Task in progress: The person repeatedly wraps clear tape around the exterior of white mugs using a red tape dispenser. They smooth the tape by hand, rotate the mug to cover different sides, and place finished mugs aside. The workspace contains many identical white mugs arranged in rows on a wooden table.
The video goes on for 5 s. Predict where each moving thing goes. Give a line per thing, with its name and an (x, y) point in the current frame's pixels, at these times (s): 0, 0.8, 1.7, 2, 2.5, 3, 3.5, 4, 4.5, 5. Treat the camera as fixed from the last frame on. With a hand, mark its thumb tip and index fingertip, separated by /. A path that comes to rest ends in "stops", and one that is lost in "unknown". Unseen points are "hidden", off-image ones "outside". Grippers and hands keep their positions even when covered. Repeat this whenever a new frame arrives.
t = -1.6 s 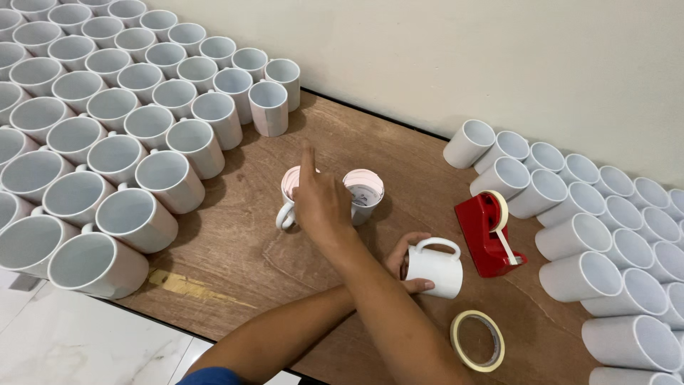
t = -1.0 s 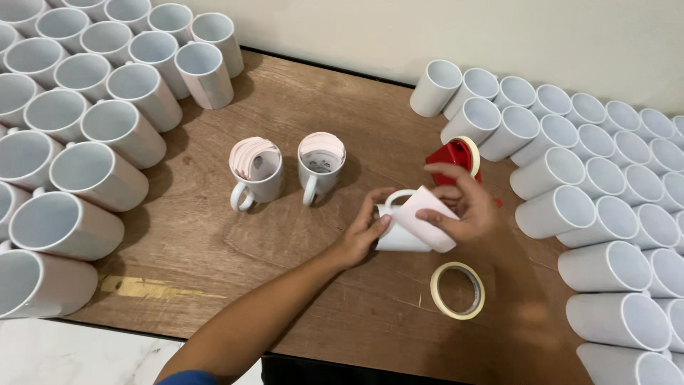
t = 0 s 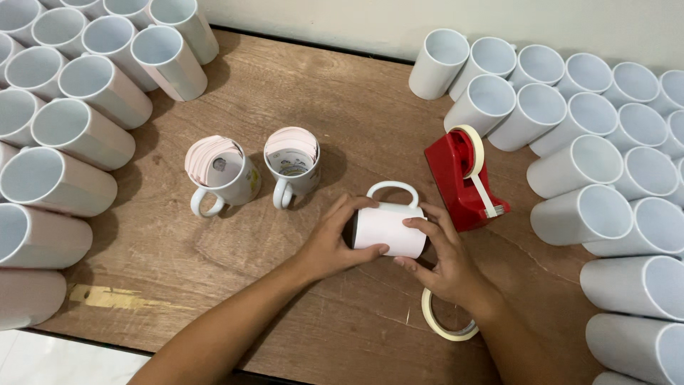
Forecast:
small piece of tape: hidden hidden hidden hidden hidden hidden hidden (504, 216) (499, 231) (415, 221)
left hand: (386, 251)/(377, 203) (381, 256)/(380, 211) (377, 259)/(375, 215) (376, 258)/(374, 215) (375, 258)/(373, 215) (376, 262)/(373, 219) (378, 259)/(375, 217) (378, 258)/(374, 216) (378, 260)/(374, 216) (379, 264)/(379, 225)
right hand: (399, 259)/(405, 219) (399, 263)/(406, 215) (404, 261)/(410, 218) (405, 260)/(410, 218) (404, 259)/(410, 217) (508, 209)/(511, 197) (503, 200)/(503, 197) (516, 228)/(535, 211) (502, 238)/(522, 232) (413, 226)/(416, 219)

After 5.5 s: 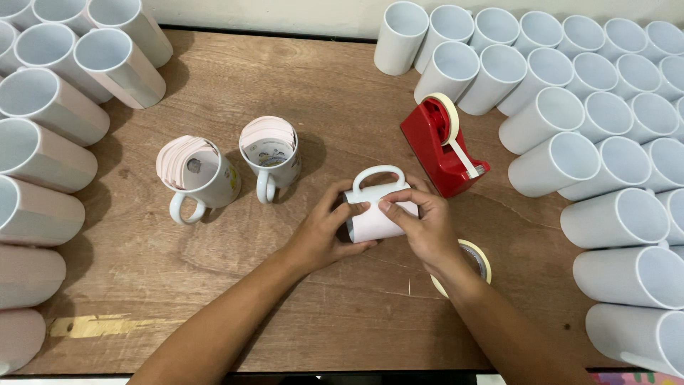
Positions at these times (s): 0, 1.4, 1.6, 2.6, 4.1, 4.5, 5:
white ceramic mug: (381, 212) (381, 209) (382, 209) (381, 207) (377, 200) stops
pale pink transfer paper: (382, 219) (383, 214) (383, 214) (382, 211) (379, 202) stops
small piece of tape: hidden hidden (468, 166) (483, 192) hidden hidden hidden
left hand: (374, 242)/(371, 203) (373, 240)/(366, 197) (372, 241)/(365, 200) (374, 238)/(363, 196) (375, 231)/(357, 188) stops
right hand: (379, 205)/(381, 200) (482, 160)/(487, 161) (469, 170)/(471, 162) (485, 199)/(507, 197) (384, 221)/(406, 214) (383, 225)/(405, 215) (387, 227)/(406, 214)

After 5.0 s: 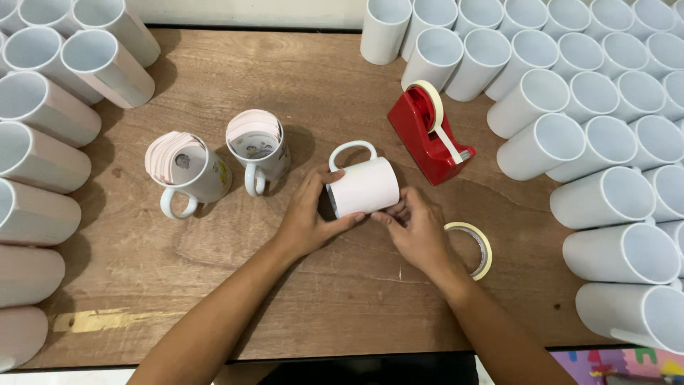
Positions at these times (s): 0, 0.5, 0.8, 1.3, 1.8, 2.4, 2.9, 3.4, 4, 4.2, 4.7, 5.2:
small piece of tape: hidden hidden hidden hidden hidden hidden hidden (466, 162) (466, 164) (463, 163) (437, 194) hidden
right hand: (376, 215)/(395, 200) (374, 214)/(391, 198) (377, 213)/(394, 197) (377, 214)/(394, 199) (378, 212)/(392, 201) (378, 216)/(399, 192) (459, 151)/(455, 146) (468, 166)/(492, 148) (467, 167)/(475, 156) (464, 163)/(481, 161) (438, 192)/(444, 182) (395, 208)/(392, 213)

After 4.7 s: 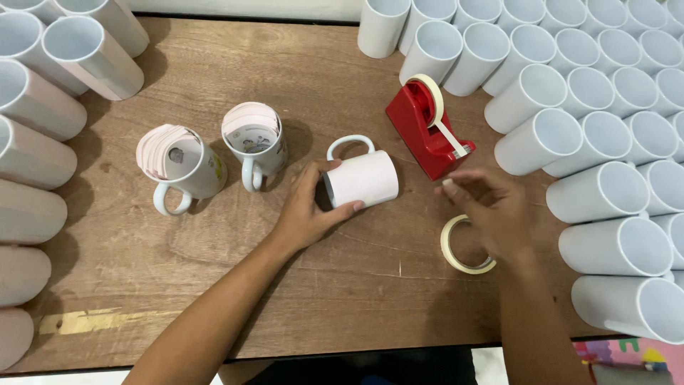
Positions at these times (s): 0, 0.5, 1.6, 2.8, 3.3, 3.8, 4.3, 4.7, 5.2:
white ceramic mug: (361, 180) (359, 180) (358, 182) (359, 181) (360, 181) (359, 177) (354, 210) (349, 198) (338, 202)
left hand: (360, 209)/(337, 168) (358, 207)/(336, 166) (359, 207)/(337, 169) (357, 207)/(337, 167) (358, 208)/(338, 166) (353, 224)/(337, 179) (340, 208)/(323, 159) (345, 216)/(325, 159) (349, 218)/(330, 165)
right hand: (439, 187)/(446, 177) (397, 203)/(393, 208) (378, 204)/(400, 194) (367, 210)/(390, 168) (364, 209)/(389, 171) (372, 203)/(380, 171) (371, 196)/(391, 192) (295, 149)/(306, 134) (260, 128)/(256, 116)

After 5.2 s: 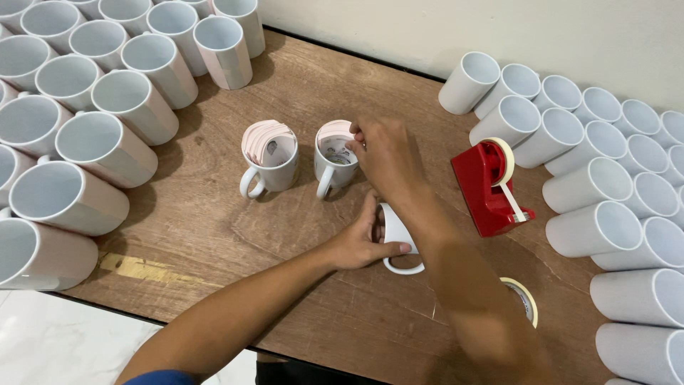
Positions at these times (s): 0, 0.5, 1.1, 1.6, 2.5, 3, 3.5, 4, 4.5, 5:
white ceramic mug: (397, 230) (410, 228) (414, 223) (418, 224) (423, 228) stops
pale pink transfer paper: hidden (445, 182) (430, 228) (426, 226) stops
left hand: (403, 248)/(398, 195) (384, 218)/(390, 189) (405, 239)/(403, 197) (407, 234)/(398, 199) (420, 255)/(416, 210) (418, 256)/(415, 209) stops
right hand: (353, 146)/(354, 135) (465, 183)/(470, 178) (416, 255)/(410, 248) (419, 243)/(421, 220) (431, 253)/(441, 219) (432, 253)/(443, 218) (433, 253)/(445, 217) (435, 253)/(448, 216) (535, 203)/(527, 205) (539, 205)/(534, 210)

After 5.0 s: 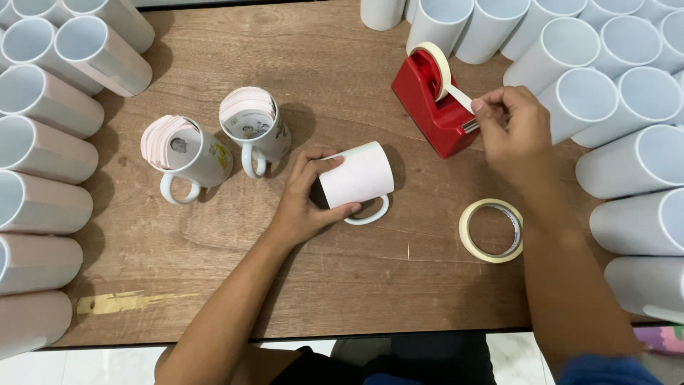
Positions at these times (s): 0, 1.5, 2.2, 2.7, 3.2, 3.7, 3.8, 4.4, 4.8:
right hand: (479, 104)/(477, 112) (381, 158)/(380, 149) (340, 162)/(343, 152) (339, 157)/(340, 135) (383, 192)/(379, 157) (503, 129)/(512, 129) (502, 129)/(510, 129) (388, 199)/(385, 173) (386, 195)/(383, 171)

